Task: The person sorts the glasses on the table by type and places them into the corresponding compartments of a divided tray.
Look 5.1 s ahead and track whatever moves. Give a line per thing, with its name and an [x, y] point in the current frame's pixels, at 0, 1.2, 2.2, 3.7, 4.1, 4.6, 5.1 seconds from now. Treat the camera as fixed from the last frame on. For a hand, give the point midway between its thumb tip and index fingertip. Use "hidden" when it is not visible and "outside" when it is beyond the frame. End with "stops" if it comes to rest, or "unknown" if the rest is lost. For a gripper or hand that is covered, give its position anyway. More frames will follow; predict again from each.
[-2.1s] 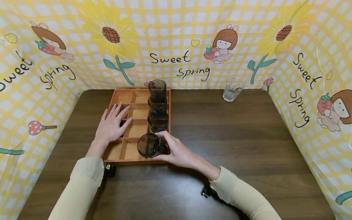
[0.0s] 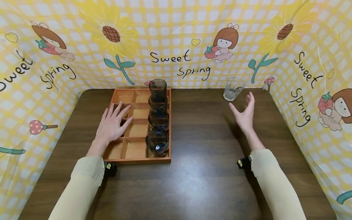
clear faceted glass: [233, 89] [234, 89] [216, 85] [142, 74] [135, 80] [135, 86] [138, 92]
right hand: [233, 98] [230, 87] [215, 81] [140, 67] [133, 78] [131, 86] [134, 92]

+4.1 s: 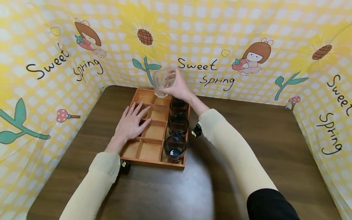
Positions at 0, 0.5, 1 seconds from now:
clear faceted glass: [162, 84] [160, 89] [161, 95]
right hand: [157, 80] [154, 88] [156, 93]

